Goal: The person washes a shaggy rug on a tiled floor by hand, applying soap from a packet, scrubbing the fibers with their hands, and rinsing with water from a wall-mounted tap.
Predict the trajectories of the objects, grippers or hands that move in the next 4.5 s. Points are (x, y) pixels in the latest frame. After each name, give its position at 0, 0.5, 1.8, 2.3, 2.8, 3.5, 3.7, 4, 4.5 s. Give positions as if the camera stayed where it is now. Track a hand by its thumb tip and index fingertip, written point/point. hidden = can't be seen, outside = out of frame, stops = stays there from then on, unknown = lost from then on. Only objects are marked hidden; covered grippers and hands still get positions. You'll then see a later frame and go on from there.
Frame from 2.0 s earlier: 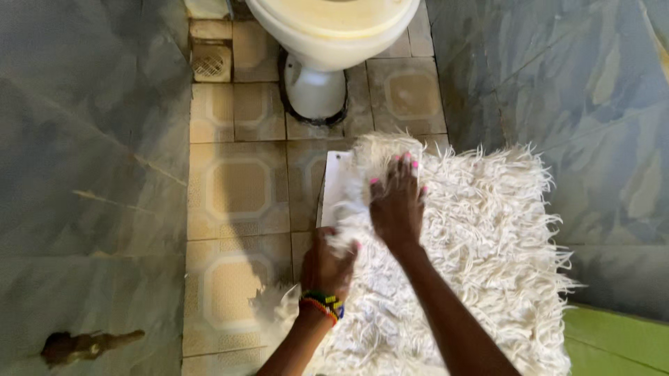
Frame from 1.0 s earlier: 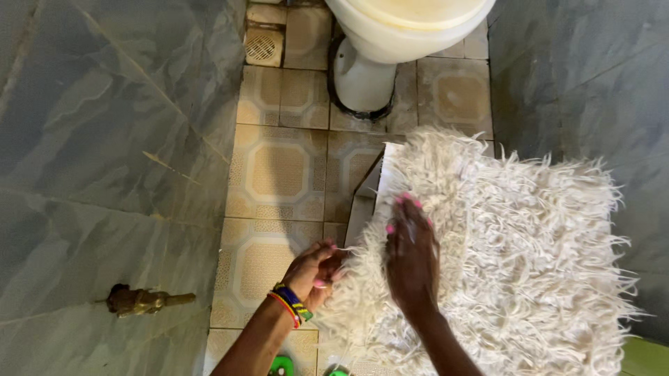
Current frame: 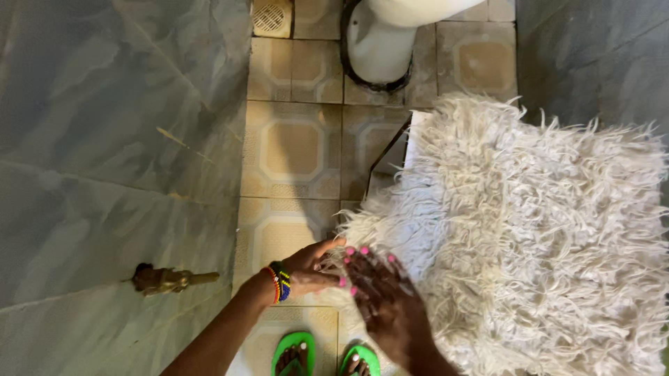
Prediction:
white shaggy rug: (517, 245) (510, 235) (491, 247) (497, 235) (492, 244) (492, 241) (501, 242) (492, 251) (482, 251)
left hand: (346, 285)/(350, 238) (336, 213)/(365, 216) (335, 219)/(358, 222) (361, 227)/(360, 223) (363, 252)/(346, 263) (324, 246)/(332, 240) (316, 241)/(325, 237) (290, 239)/(317, 249) (301, 244)/(323, 250)
right hand: (355, 291)/(345, 260) (357, 190)/(377, 163) (356, 222)/(365, 214) (388, 175)/(393, 179) (415, 287)/(412, 282) (397, 301)/(387, 291) (352, 269)/(346, 256) (312, 350)/(316, 316) (336, 206)/(349, 176)

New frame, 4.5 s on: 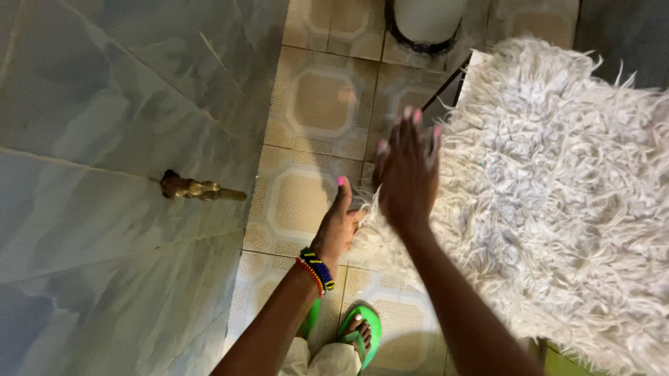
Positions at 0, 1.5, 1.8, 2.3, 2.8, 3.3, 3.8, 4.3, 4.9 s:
white shaggy rug: (538, 204) (554, 213) (562, 200) (554, 205) (569, 195) (579, 187) (563, 223) (551, 227) (562, 222)
left hand: (340, 179)/(356, 197) (413, 168)/(407, 183) (413, 174)/(408, 179) (395, 169)/(394, 190) (391, 167)/(387, 164) (456, 158)/(449, 120) (570, 107)/(579, 66) (569, 67)/(542, 73) (520, 206)/(545, 155)
right hand: (381, 144)/(398, 114) (442, 126)/(438, 153) (437, 200)/(466, 171) (436, 104)/(457, 74) (455, 159)/(502, 131) (484, 185)/(503, 146) (546, 137)/(573, 105) (579, 79)/(569, 102) (512, 231)/(537, 188)

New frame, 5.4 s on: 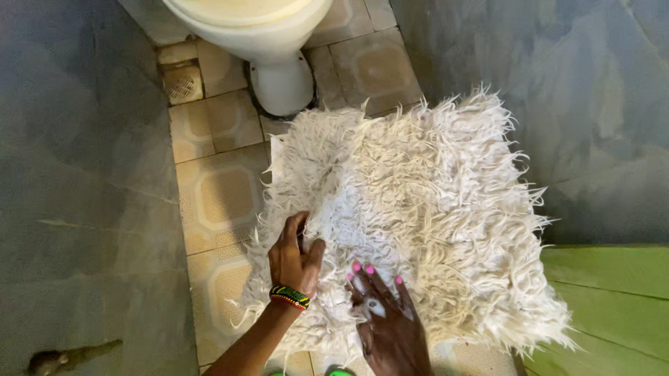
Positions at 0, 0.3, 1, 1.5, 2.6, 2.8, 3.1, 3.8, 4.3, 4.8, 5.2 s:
white shaggy rug: (397, 230) (403, 242) (396, 226) (393, 231) (384, 223) (384, 220) (381, 226) (389, 239) (376, 242) (405, 249) (380, 226)
left hand: (318, 238)/(304, 211) (322, 246)/(306, 219) (296, 215)/(269, 193) (293, 218)/(266, 194) (288, 219)/(265, 193) (286, 218)/(264, 192) (287, 217)/(266, 191) (292, 217)/(259, 228) (266, 265)/(260, 270) (234, 178)/(245, 197) (163, 106)/(195, 126)
right hand: (369, 313)/(354, 276) (339, 215)/(341, 202) (352, 289)/(344, 262) (343, 193)/(342, 185) (397, 305)/(396, 267) (456, 251)/(496, 218) (499, 196)/(491, 207) (537, 220)/(521, 223) (524, 265)/(521, 254) (590, 257)/(622, 258) (503, 91)/(539, 104)

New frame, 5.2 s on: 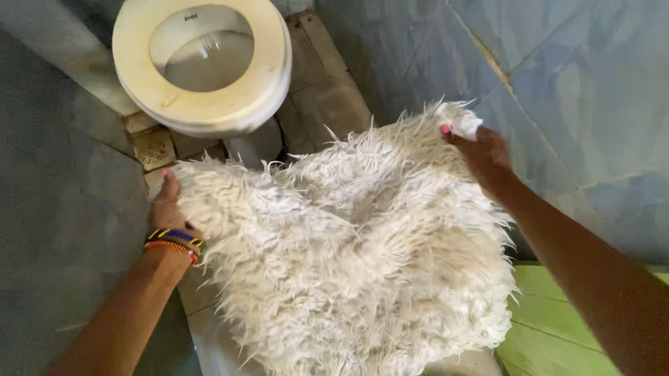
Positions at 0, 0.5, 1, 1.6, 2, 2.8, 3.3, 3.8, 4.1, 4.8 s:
white shaggy rug: (355, 251) (365, 259) (363, 260) (377, 247) (373, 260) (374, 258) (374, 264) (382, 256) (369, 252) (377, 255)
left hand: (166, 172)/(193, 182) (240, 260)/(254, 272) (251, 268)/(238, 300) (283, 224)/(279, 218) (275, 292)/(261, 253) (278, 355)/(280, 347) (237, 349)/(259, 340) (246, 313)/(259, 308) (247, 302)/(273, 301) (363, 346)/(348, 318)
right hand: (440, 132)/(472, 137) (472, 246)/(471, 254) (480, 265)/(483, 275) (479, 211)/(497, 211) (468, 282)/(485, 273) (511, 350)/(516, 340) (394, 304)/(403, 285) (274, 319)/(286, 301) (233, 304)/(270, 276) (326, 251)/(337, 237)

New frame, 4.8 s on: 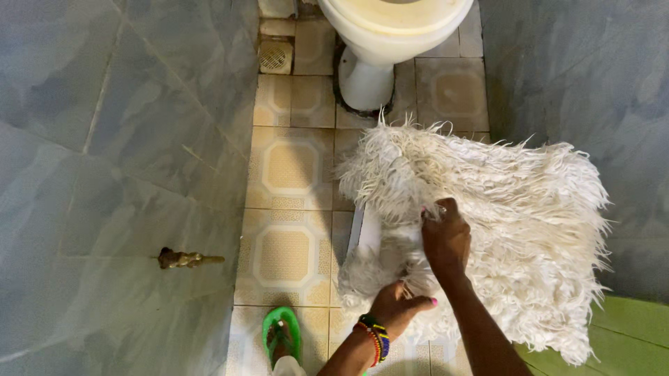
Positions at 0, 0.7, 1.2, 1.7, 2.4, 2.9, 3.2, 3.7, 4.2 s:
white shaggy rug: (481, 235) (472, 231) (469, 237) (464, 237) (447, 236) (425, 242) (426, 234) (458, 212) (486, 198)
brass tap handle: (190, 259) (190, 259) (190, 259) (190, 259) (190, 259) (190, 259) (190, 259) (190, 259) (208, 243)
left hand: (439, 312)/(419, 283) (372, 323)/(380, 330) (353, 154)/(371, 165) (370, 161)/(354, 169) (422, 190)/(418, 157) (424, 200)/(431, 167) (428, 202)/(437, 168) (393, 251)/(403, 221) (219, 249)/(209, 232)
right hand: (424, 212)/(439, 204) (362, 272)/(384, 227) (400, 263)/(419, 217) (417, 275)/(420, 254) (443, 251)/(443, 220) (474, 179)/(508, 171) (466, 288)/(462, 254) (479, 240)/(490, 235) (295, 250)/(282, 255)

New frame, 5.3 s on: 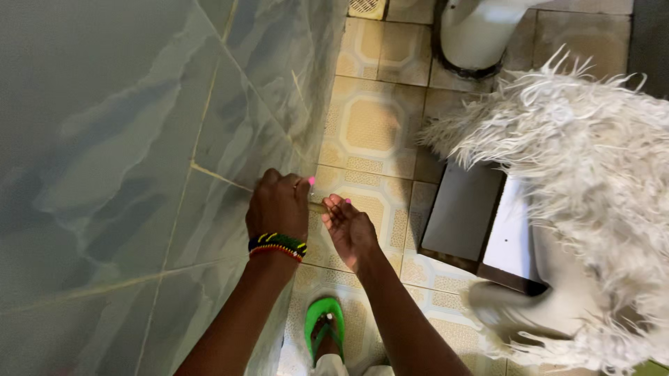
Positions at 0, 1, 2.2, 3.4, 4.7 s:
brass tap handle: (293, 198) (285, 212) stops
left hand: (306, 179)/(300, 183) (292, 189)/(309, 206) (496, 228)/(510, 220) (286, 191)/(301, 207) (362, 192)/(391, 186)
right hand: (348, 201)/(334, 199) (356, 191)/(348, 195) (532, 275)/(535, 249) (350, 192)/(341, 199) (417, 212)/(399, 206)

